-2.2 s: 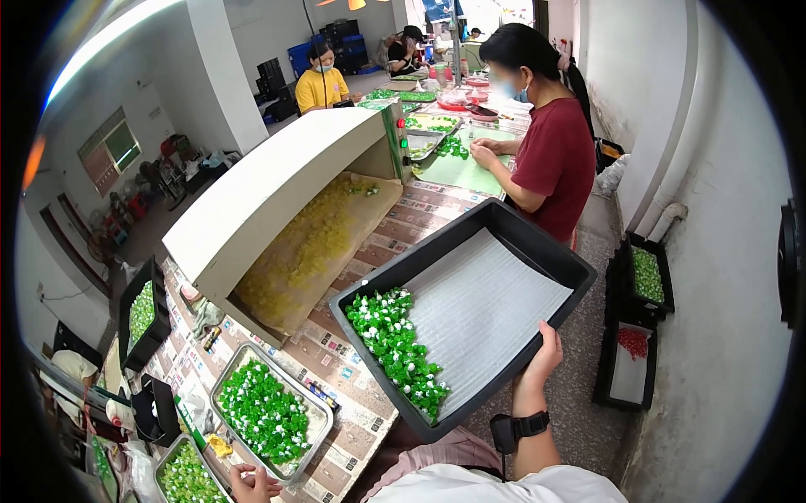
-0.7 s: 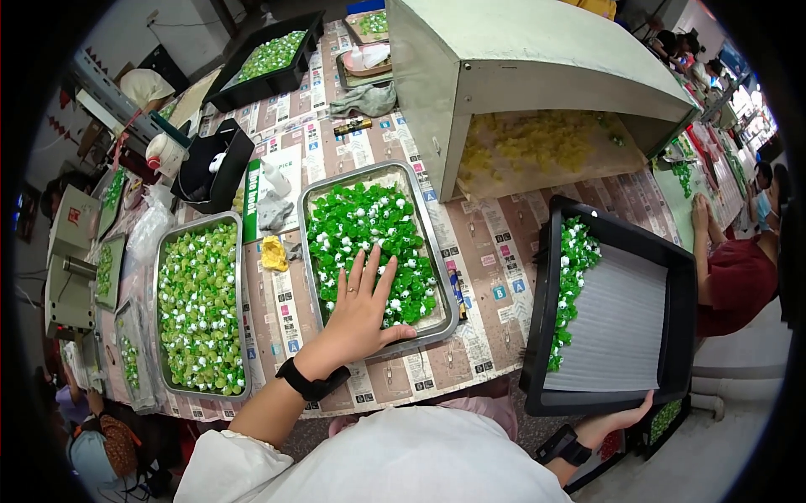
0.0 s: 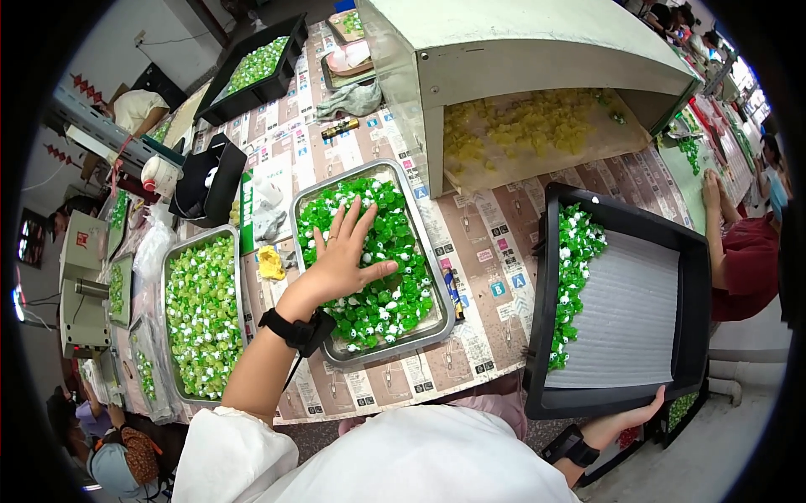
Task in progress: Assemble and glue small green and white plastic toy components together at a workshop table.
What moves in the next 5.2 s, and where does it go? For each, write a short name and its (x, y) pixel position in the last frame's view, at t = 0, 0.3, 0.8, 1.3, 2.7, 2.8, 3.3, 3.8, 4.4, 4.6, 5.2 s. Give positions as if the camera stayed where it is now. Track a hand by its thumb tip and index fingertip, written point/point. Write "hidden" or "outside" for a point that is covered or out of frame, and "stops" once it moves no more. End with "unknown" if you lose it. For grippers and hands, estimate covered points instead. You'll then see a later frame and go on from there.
black plastic bin with white liner: (620, 306) (622, 308) (622, 307) (618, 309) (660, 305) (661, 319) (664, 323) (571, 395) (337, 474) (264, 474) (175, 358)
left hand: (393, 269)/(373, 209) (406, 301)/(399, 236) (392, 306)/(402, 275) (417, 291)/(408, 241) (395, 357)/(390, 306) (394, 362)/(387, 309) (441, 423)/(434, 340) (401, 417)/(399, 338) (391, 424)/(389, 340) (383, 422)/(388, 337) (379, 395)/(397, 323)
right hand: (665, 386)/(657, 367) (665, 387)/(657, 369) (664, 386)/(657, 367) (664, 386)/(657, 365) (698, 405)/(702, 384) (700, 419)/(706, 397) unknown

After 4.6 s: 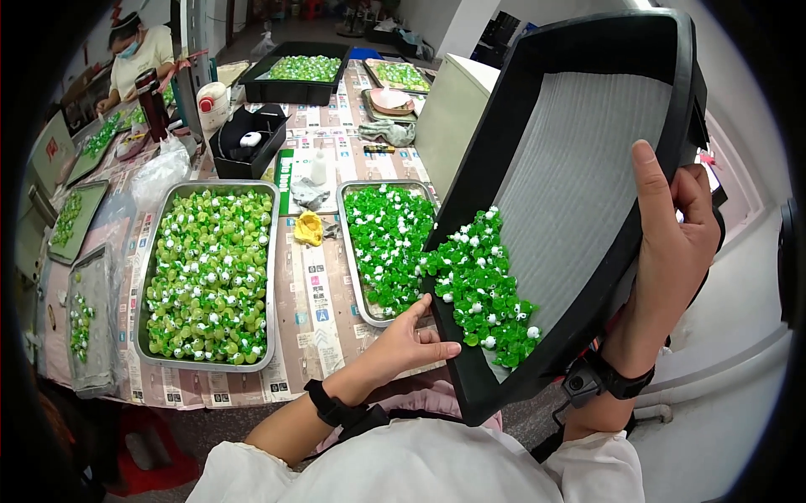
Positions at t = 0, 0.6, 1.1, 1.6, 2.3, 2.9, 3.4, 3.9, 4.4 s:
black plastic bin with white liner: (567, 211) (520, 165) (480, 135) (444, 109) (531, 127) (616, 238) (596, 254) (592, 269) (597, 272)
few small green toy pieces: hidden hidden hidden (308, 282) (308, 282) (332, 286) (326, 273) hidden hidden
left hand: (457, 341)/(427, 297) (457, 314)/(446, 279) (470, 284)/(440, 260) (483, 274)/(454, 244) (478, 307)/(456, 244) (336, 306)/(321, 268) (326, 288)/(316, 280) (377, 241)/(367, 214) (164, 318)/(151, 304)
right hand: (642, 148)/(673, 214) (551, 67)/(604, 121) (480, 32)/(542, 64) (415, 36)/(494, 46) (741, 187)/(728, 155) (715, 314)/(718, 308) (667, 310)/(647, 308) (657, 319)/(644, 311) (644, 319)/(633, 308)

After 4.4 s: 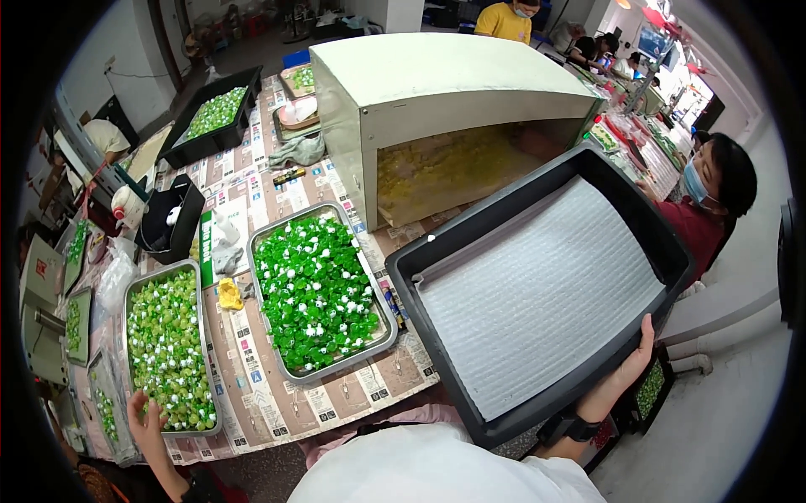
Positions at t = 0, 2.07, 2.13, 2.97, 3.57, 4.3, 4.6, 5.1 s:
black plastic bin with white liner: (542, 296) (487, 281) (542, 233) stops
metal tray with pale green liner: (170, 348) (172, 361) (174, 364) (293, 349) (523, 316) (525, 305) (526, 305) (533, 309)
left hand: (149, 401)/(140, 391) (181, 434)/(176, 415) (183, 440)/(175, 419) (189, 494)/(186, 417) (453, 343)/(468, 338) (462, 324)/(477, 328) (466, 325)/(486, 328) (462, 316)/(491, 355)
right hand: (649, 318)/(633, 300) (599, 299)/(591, 301) (611, 302)/(606, 308) (544, 307)/(511, 226) (642, 316)/(638, 299) (633, 269)/(625, 261) (635, 261)/(626, 253) (653, 231)/(641, 248)

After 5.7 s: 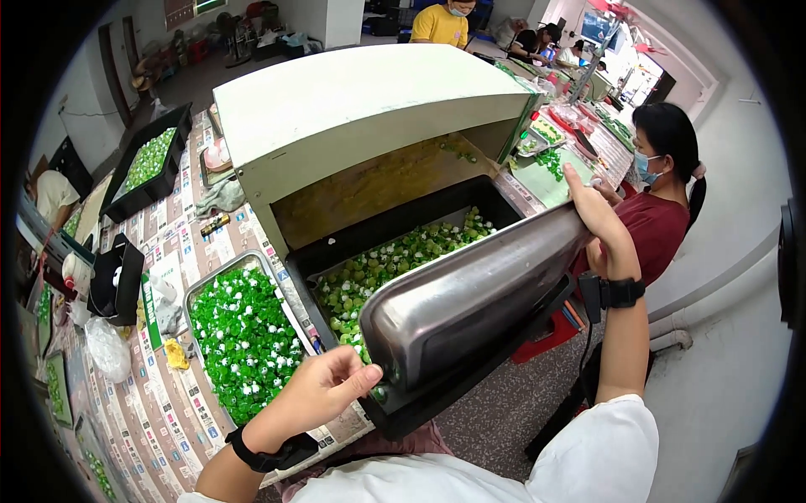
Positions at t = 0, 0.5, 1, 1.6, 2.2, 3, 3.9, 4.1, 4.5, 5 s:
black plastic bin with white liner: (422, 289) (422, 289) (422, 289) (422, 289) (422, 289) (422, 289) (422, 289) (422, 289) (416, 327) (468, 308)
metal tray with pale green liner: (479, 302) (438, 277) (423, 241) (289, 192) (161, 467) (175, 461) (166, 422) (161, 421) (147, 379) (147, 379)
left hand: (376, 375)/(362, 380) (372, 321)/(358, 305) (327, 289)/(322, 259) (121, 443)/(98, 378) unknown
right hand: (564, 169)/(570, 199) (520, 146)/(531, 187) (520, 100)/(543, 146) unknown

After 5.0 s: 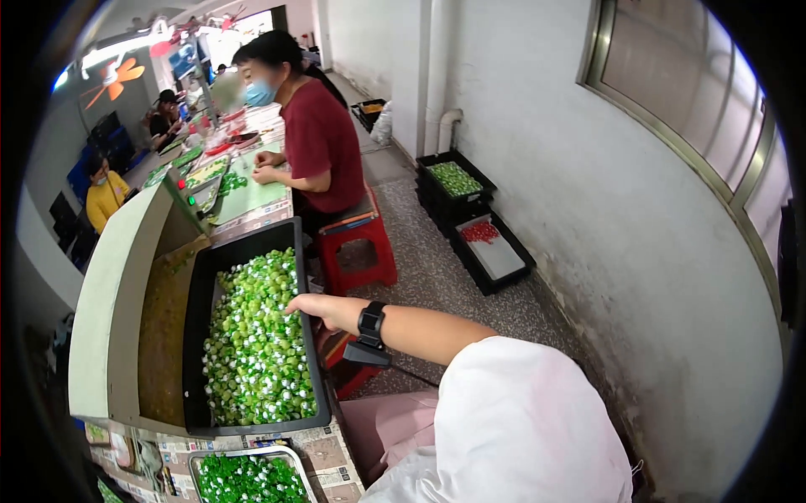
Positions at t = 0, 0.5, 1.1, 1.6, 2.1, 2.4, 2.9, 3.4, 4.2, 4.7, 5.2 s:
black plastic bin with white liner: (256, 329) (270, 323) (293, 295) (516, 289) (526, 323) (523, 330) (525, 340) (518, 342) hidden hidden hidden
left hand: outside outside (336, 486)/(335, 484) (400, 479)/(392, 473) (407, 470)/(401, 467) (405, 459)/(399, 458) (396, 453)/(389, 457) (384, 458)/(372, 462) outside outside outside
right hand: (287, 311)/(295, 318) (279, 294)/(293, 294) (379, 275)/(375, 281) (569, 323)/(561, 325) (541, 362)/(540, 365) (526, 364)/(525, 368) (518, 371)/(514, 369) (515, 370)/(503, 373) (323, 297)/(314, 302) (276, 469)/(223, 460) (274, 453)/(225, 445)

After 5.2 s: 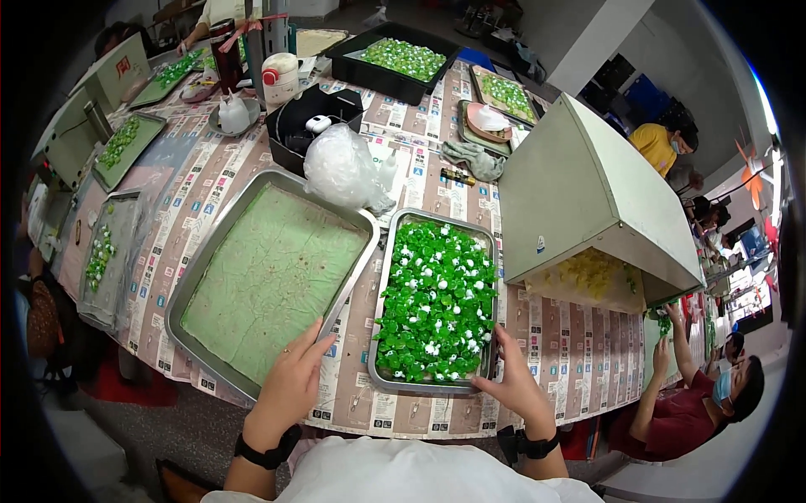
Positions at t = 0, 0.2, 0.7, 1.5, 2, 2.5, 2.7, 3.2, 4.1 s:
metal tray of dark green toy parts: (436, 302) (437, 304) (436, 302) (438, 302) (438, 302) (438, 302) (438, 302) (437, 304) (438, 255)
metal tray with pale green liner: (273, 284) (272, 279) (254, 263) (257, 269) stops
crumpled clear plastic bag: (345, 169) (345, 169) (345, 169) (271, 82) (248, 126) (245, 128) stops
left hand: (316, 365)/(331, 339) (313, 353)/(328, 327) (305, 332)/(314, 302) (245, 123)/(240, 93) (231, 163)/(239, 149) (228, 163)/(229, 150) (194, 180)/(192, 159) (348, 362)/(351, 333) (374, 291)/(377, 256)
right hand: (475, 380)/(500, 326) (477, 379)/(497, 330) (488, 362)/(497, 319) (535, 354)/(548, 328) (524, 351)/(534, 323) (518, 356)/(526, 329) (513, 355)/(521, 328) (491, 352)/(500, 324) (487, 305)/(492, 283)

